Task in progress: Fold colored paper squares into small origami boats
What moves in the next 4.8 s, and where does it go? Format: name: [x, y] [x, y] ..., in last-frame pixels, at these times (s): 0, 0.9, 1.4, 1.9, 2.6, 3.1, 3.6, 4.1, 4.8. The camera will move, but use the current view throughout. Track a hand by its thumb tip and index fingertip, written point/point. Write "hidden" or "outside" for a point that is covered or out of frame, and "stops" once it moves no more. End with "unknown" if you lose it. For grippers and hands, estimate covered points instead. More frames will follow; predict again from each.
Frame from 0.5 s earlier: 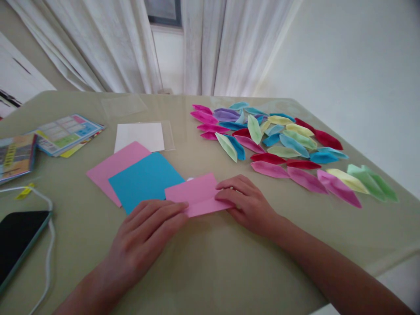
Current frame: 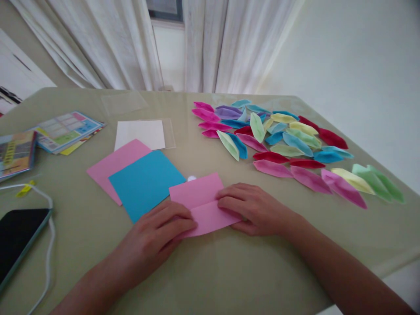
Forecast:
left hand: [184, 226]/[197, 225] [187, 222]/[197, 216] [180, 228]/[198, 216] [175, 236]/[199, 219] [188, 249]/[202, 223] [187, 251]/[203, 223] [183, 252]/[205, 223] [190, 249]/[204, 224] [197, 243]/[205, 223]
right hand: [227, 219]/[218, 208] [220, 211]/[222, 212] [221, 209]/[224, 209] [221, 207]/[223, 208] [222, 206]/[223, 207] [222, 206]/[223, 207] [224, 203]/[225, 205] [209, 248]/[211, 230] [219, 252]/[223, 220]

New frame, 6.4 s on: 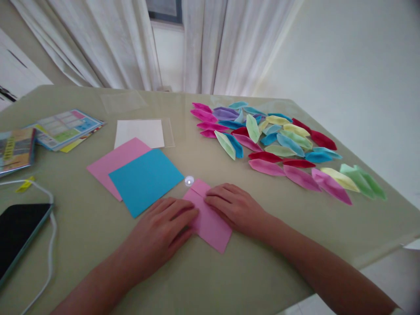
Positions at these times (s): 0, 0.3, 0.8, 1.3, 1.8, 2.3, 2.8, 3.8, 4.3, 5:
creased pink origami paper: [205, 214] [205, 212] [205, 212] [205, 206] stops
left hand: [194, 226]/[200, 214] [196, 225]/[200, 217] [198, 234]/[197, 231] [191, 225]/[201, 218] [194, 226]/[200, 213] [199, 245]/[204, 221] [204, 243]/[203, 218] [204, 242]/[201, 217] [204, 242]/[201, 216] [205, 243]/[205, 217]
right hand: [211, 207]/[205, 201] [210, 244]/[205, 210] [216, 232]/[205, 213] [217, 216]/[217, 219] [215, 210]/[217, 212] [214, 209]/[215, 211] [213, 208]/[214, 210] [214, 206]/[214, 207] [218, 206]/[220, 206] [226, 203]/[233, 206]

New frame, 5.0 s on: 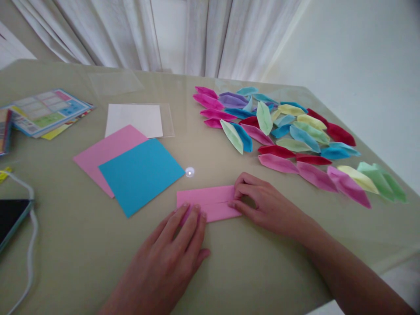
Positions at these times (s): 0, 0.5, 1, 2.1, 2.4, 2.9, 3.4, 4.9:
creased pink origami paper: [207, 205] [207, 205] [208, 204] [206, 205] [206, 209] [204, 215] [220, 245] [213, 204]
left hand: [207, 247]/[208, 217] [209, 250]/[207, 218] [200, 248]/[204, 222] [186, 222]/[191, 218] [191, 217]/[196, 204] [184, 220]/[197, 217] [217, 251]/[218, 276] [185, 201]/[190, 198]
right hand: [231, 202]/[238, 206] [234, 216]/[232, 216] [220, 240]/[221, 233] [220, 219]/[222, 214] [220, 206]/[223, 203] [221, 206]/[227, 204] [227, 246]/[217, 247] [238, 204]/[228, 192]

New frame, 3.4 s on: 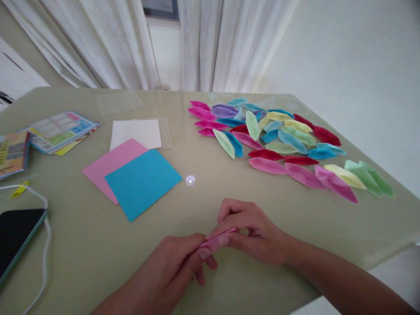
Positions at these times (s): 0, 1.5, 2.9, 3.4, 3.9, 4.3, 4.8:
creased pink origami paper: [213, 241] [206, 204] [202, 202] [196, 193] stops
left hand: [211, 247]/[214, 272] [181, 202]/[186, 201] [176, 205]/[174, 206] [182, 226]/[198, 216] [186, 235]/[208, 224] [188, 235]/[210, 222] [196, 242]/[209, 224]
right hand: [218, 239]/[210, 242] [228, 203]/[219, 192] [218, 215]/[212, 221] [217, 222]/[211, 223] [214, 215]/[217, 215] stops

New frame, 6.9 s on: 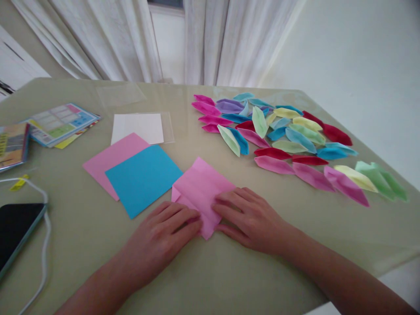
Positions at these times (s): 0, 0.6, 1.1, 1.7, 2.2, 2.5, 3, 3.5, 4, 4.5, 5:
left hand: [196, 229]/[203, 227] [198, 229]/[203, 230] [203, 233]/[203, 228] [202, 235]/[202, 231] [199, 226]/[201, 227] [196, 231]/[202, 229] [196, 243]/[201, 234] [199, 249]/[202, 242] [201, 252]/[203, 245] [197, 260]/[205, 247] [198, 262]/[205, 245]
right hand: [217, 227]/[213, 211] [212, 237]/[212, 226] [211, 236]/[209, 227] [213, 231]/[210, 226] [217, 233]/[211, 231] [217, 236]/[215, 235] [217, 239]/[217, 237] [219, 241]/[219, 238] [219, 244]/[219, 238] stops

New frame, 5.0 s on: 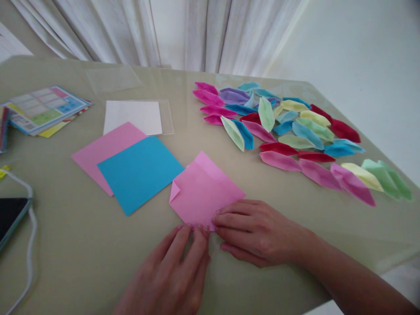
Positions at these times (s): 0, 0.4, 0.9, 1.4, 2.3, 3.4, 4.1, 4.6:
left hand: [199, 261]/[206, 243] [201, 266]/[206, 241] [200, 264]/[205, 240] [198, 265]/[205, 244] [191, 234]/[195, 237] [201, 238]/[216, 222] [206, 249]/[220, 229] [211, 254]/[219, 228]
right hand: [222, 245]/[219, 235] [222, 241]/[220, 237] [222, 241]/[218, 235] [222, 243]/[215, 234] [219, 244]/[219, 241] [233, 213]/[226, 213] [222, 210]/[224, 210] [220, 210]/[225, 209]

